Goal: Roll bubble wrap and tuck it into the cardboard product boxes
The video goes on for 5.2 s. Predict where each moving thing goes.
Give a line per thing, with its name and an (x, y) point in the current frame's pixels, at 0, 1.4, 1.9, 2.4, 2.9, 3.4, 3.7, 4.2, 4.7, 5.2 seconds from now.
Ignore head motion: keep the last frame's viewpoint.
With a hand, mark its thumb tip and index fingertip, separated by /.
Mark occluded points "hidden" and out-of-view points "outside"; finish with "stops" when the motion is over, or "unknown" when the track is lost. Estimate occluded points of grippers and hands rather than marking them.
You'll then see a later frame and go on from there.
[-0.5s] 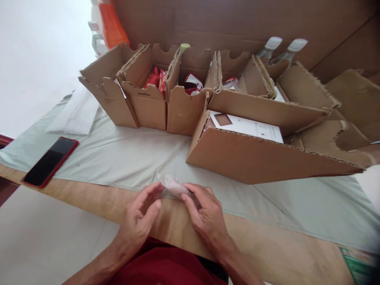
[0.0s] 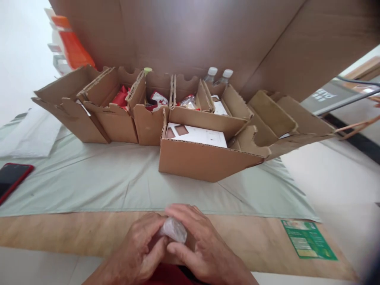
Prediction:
bubble wrap strip: (173, 230) hidden hidden (359, 245) stops
cardboard bin with white carton: (205, 149) (205, 149) (207, 151) (156, 163) (148, 184) (300, 226) (271, 214) (296, 199) (296, 181) (292, 178)
right hand: (172, 244)/(165, 212) (260, 129)/(254, 133) (225, 170)/(226, 162) (200, 192)/(205, 163) (198, 213)/(204, 182) (280, 255)/(290, 242) (296, 259)/(300, 238) (282, 237)/(277, 228) (273, 221)/(276, 218) (265, 216)/(269, 214)

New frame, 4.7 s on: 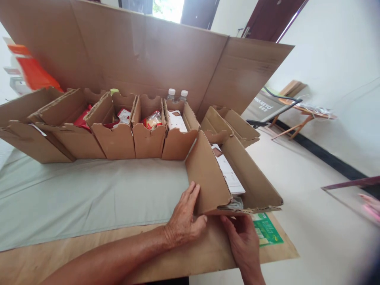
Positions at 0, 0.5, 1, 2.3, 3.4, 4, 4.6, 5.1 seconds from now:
cardboard bin with white carton: (229, 176) (227, 174) (218, 155) (206, 130) stops
cardboard bin with white carton: (180, 131) (180, 131) (180, 131) (180, 131) (234, 219) (154, 160) (159, 161) (159, 159)
left hand: (202, 220)/(199, 186) (199, 212)/(199, 186) (196, 214)/(198, 186) (196, 217)/(204, 204) (176, 222)/(171, 188) (125, 186)/(116, 170) (124, 187)/(114, 172) (123, 187)/(113, 170)
right hand: (223, 214)/(228, 211) (219, 211)/(224, 209) (215, 184)/(219, 184) (200, 154)/(200, 148) unknown

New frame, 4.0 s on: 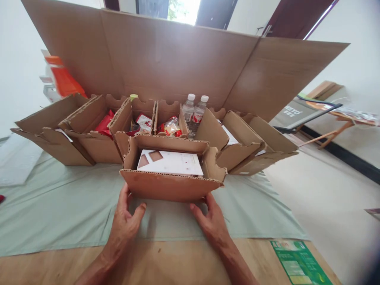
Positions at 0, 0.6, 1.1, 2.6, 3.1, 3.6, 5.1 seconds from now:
bubble wrap strip: hidden hidden hidden (9, 145) (27, 144) outside (159, 230)
left hand: (143, 199)/(134, 180) (142, 199)/(132, 181) (141, 199)/(130, 180) (5, 163)/outside (9, 157)/(3, 154) outside (140, 256)/(148, 226)
right hand: (193, 202)/(195, 190) (229, 194)/(220, 162) (186, 197)/(188, 166) unknown

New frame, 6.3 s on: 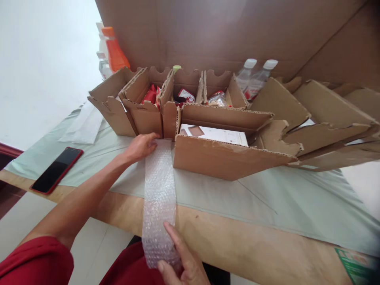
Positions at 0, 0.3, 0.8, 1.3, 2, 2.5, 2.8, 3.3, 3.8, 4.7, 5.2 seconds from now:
bubble wrap strip: (160, 202) (157, 202) (157, 176) (156, 174) (157, 185) (155, 191) (156, 188) (155, 189) (168, 204) (290, 137) (258, 149)
left hand: (154, 145)/(160, 139) (145, 159)/(151, 144) (141, 193)/(143, 176) (140, 191)/(140, 176) (142, 206)/(148, 196) (142, 208)/(147, 196) (145, 211)/(149, 198) (144, 187)/(144, 177) (162, 211)/(166, 197) (180, 195)/(186, 193) (180, 195)/(186, 193)

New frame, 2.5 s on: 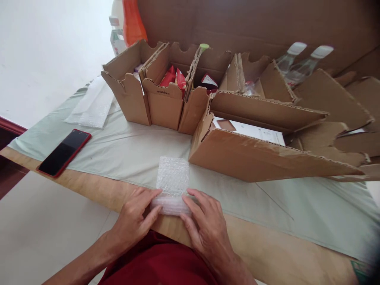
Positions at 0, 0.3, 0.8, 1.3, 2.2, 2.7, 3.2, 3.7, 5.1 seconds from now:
cardboard bin with white carton: (267, 142) (267, 142) (267, 142) (267, 142) (267, 142) (267, 142) (264, 148) (241, 143) outside
bubble wrap strip: (172, 187) (172, 184) (170, 185) (185, 202) (358, 147) (304, 156) (304, 152) stops
left hand: (157, 203)/(163, 191) (161, 207)/(166, 194) (160, 181)/(160, 171) (180, 209)/(184, 195) (200, 194)/(204, 193) (199, 194)/(205, 193) (219, 166)/(207, 132) (188, 176)/(175, 147) (261, 197)/(251, 163)
right hand: (187, 213)/(181, 201) (184, 207)/(174, 199) (180, 201)/(172, 189) (195, 216)/(187, 204) outside (327, 146)/(325, 154) (300, 178)/(292, 170) (279, 205)/(289, 169) (329, 282)/(350, 271)

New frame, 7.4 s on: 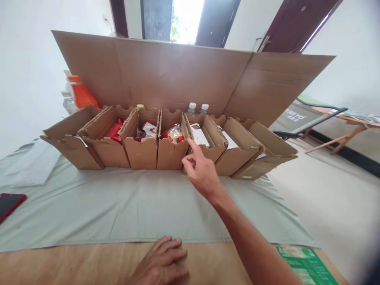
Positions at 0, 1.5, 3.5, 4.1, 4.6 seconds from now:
cardboard bin with clear snack packet: (173, 140) (207, 178) (210, 170) stops
bubble wrap strip: hidden hidden (78, 198) (163, 259) (164, 235)
left hand: outside/(190, 271) (170, 212)/(166, 182) (98, 221)/(110, 218) (143, 209)/(147, 199) (125, 220)/(126, 217)
right hand: (187, 161)/(184, 143) (217, 204)/(218, 201) (168, 231)/(166, 221) (191, 268)/(194, 262) (196, 218)/(195, 223)

